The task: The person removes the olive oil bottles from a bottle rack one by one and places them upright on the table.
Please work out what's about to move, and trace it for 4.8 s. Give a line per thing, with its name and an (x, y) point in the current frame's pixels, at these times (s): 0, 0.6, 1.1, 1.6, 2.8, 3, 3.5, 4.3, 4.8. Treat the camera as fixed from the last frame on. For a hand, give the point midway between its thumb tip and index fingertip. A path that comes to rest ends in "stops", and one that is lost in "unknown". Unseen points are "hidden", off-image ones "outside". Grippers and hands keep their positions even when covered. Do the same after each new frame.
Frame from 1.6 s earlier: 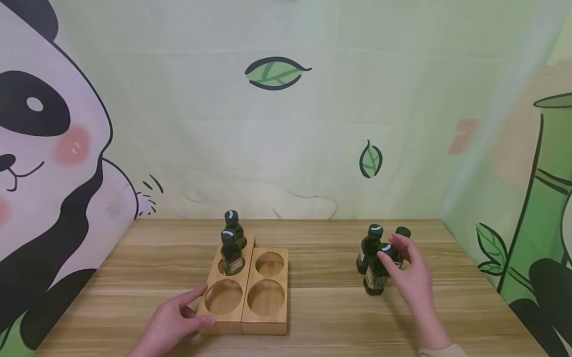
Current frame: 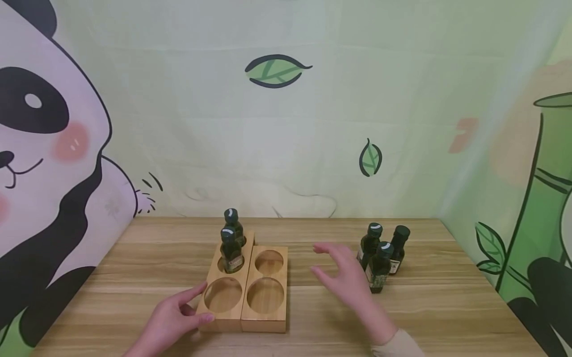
small dark green olive oil bottle: (231, 252) (231, 252) (231, 252) (231, 252) (231, 252) (231, 252) (231, 252) (232, 242) (246, 243)
right hand: (307, 251) (275, 251) (256, 249) (242, 242) (228, 227) (228, 228) (228, 228) (232, 218) (245, 217)

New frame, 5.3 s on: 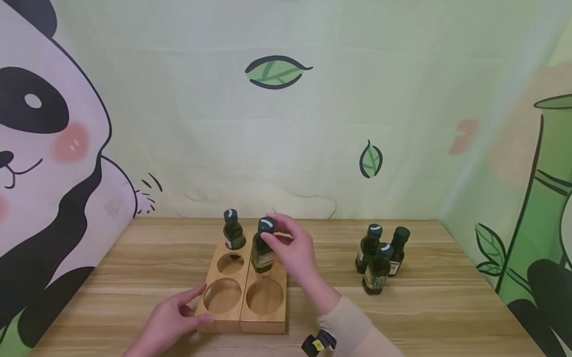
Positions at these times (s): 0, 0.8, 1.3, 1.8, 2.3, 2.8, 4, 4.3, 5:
small dark green olive oil bottle: (263, 248) (299, 259) (317, 264) (341, 274) (366, 284) (389, 287) (404, 275) stops
right hand: (263, 221) (297, 232) (316, 237) (338, 245) (362, 253) (385, 255) (399, 247) stops

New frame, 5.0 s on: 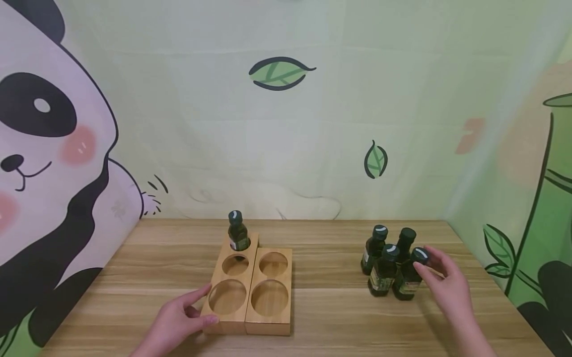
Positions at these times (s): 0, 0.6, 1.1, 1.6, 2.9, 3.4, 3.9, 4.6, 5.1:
right hand: (406, 248) (408, 247) (384, 249) (350, 251) (282, 248) (264, 235) (252, 222) (243, 214) (240, 211)

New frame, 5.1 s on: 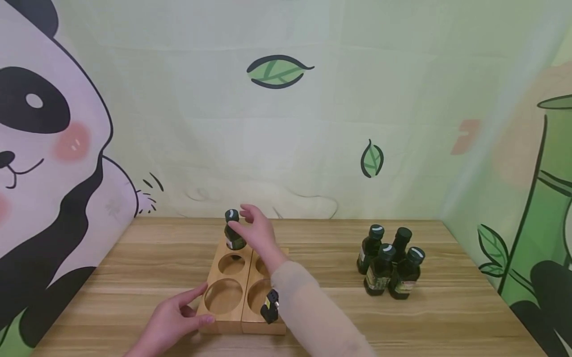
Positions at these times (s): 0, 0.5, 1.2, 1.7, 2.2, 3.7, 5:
small dark green olive oil bottle: (233, 231) (234, 231) (234, 232) (233, 228) (239, 224) (294, 235) (346, 269)
right hand: (237, 210) (233, 211) (231, 214) (231, 209) (237, 203) (290, 211) (342, 242)

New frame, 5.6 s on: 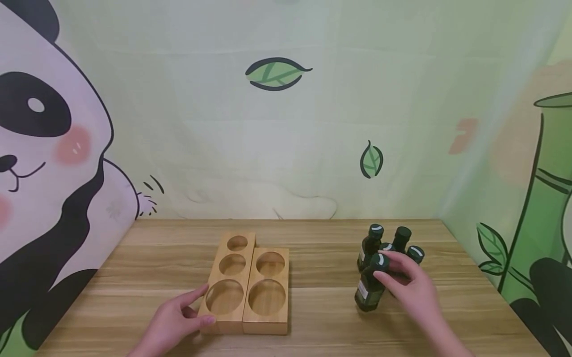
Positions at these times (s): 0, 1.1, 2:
small dark green olive oil bottle: (371, 285) (405, 297) (405, 297)
right hand: (366, 255) (398, 266) (400, 267)

